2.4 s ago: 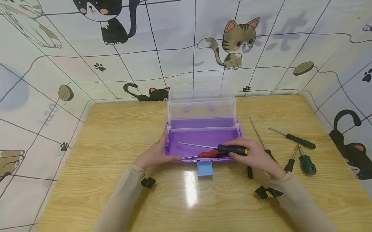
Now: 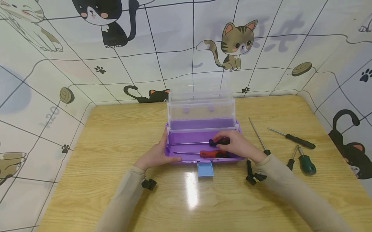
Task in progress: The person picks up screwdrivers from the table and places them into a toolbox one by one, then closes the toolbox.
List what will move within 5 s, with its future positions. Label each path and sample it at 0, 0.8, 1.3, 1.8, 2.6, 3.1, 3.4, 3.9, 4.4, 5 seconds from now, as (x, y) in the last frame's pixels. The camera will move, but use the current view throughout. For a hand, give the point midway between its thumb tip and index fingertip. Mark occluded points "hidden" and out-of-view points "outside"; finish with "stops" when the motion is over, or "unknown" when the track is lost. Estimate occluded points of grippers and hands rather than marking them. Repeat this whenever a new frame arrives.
right hand: (218, 144) (227, 143) (236, 138) (244, 136) (255, 143) (261, 147) (265, 147) (270, 148) (271, 151) (269, 153)

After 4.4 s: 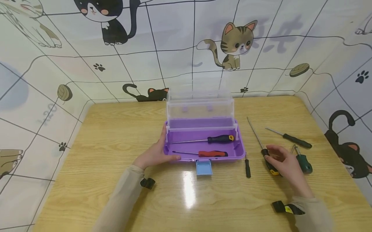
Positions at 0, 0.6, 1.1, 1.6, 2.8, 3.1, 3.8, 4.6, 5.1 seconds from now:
long screwdriver with black and yellow handle: (263, 148) (263, 149) (263, 148) (262, 147) (266, 140) (267, 139) (271, 137) (260, 143) (250, 146)
right hand: (269, 151) (267, 152) (266, 154) (268, 149) (274, 144) (275, 143) (278, 141) (269, 143) (261, 145)

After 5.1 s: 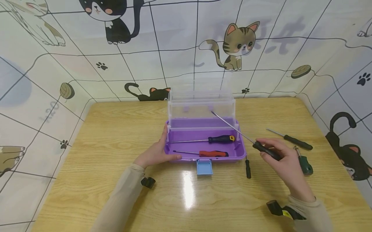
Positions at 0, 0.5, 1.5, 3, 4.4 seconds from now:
long screwdriver with black and yellow handle: (253, 143) (245, 145) (232, 145) (218, 147) (209, 148)
right hand: (262, 146) (255, 149) (242, 148) (226, 148) (215, 149)

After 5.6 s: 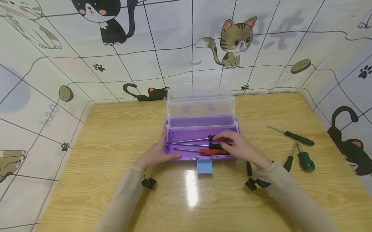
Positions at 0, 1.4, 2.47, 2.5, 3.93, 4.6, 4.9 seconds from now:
right hand: (220, 143) (236, 140) (253, 141) (254, 141) (287, 145) (304, 149) (313, 152)

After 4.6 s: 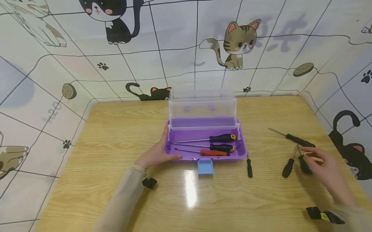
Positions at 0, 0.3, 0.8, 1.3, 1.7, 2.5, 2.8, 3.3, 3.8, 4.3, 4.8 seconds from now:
stubby green screwdriver: (304, 162) (304, 162) (306, 161) (305, 160) (305, 159) (302, 152) (299, 149) (287, 146) (283, 145) (280, 142) (277, 139)
right hand: (305, 152) (315, 154) (311, 159) (309, 160) (309, 159) (303, 151) (299, 148) (290, 146) (286, 144) (281, 141) (278, 138)

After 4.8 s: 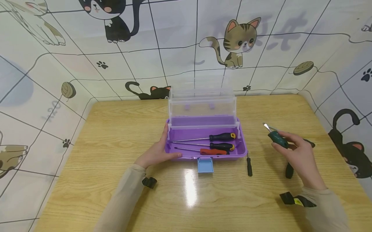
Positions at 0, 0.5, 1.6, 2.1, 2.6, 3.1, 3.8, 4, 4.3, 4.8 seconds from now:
stubby green screwdriver: (277, 138) (272, 134) (261, 124) (253, 119) (248, 112) (241, 105) (233, 93) (227, 92) (220, 93) (214, 95)
right hand: (278, 137) (273, 134) (262, 124) (255, 118) (249, 112) (241, 105) (234, 94) (229, 93) (222, 94) (216, 95)

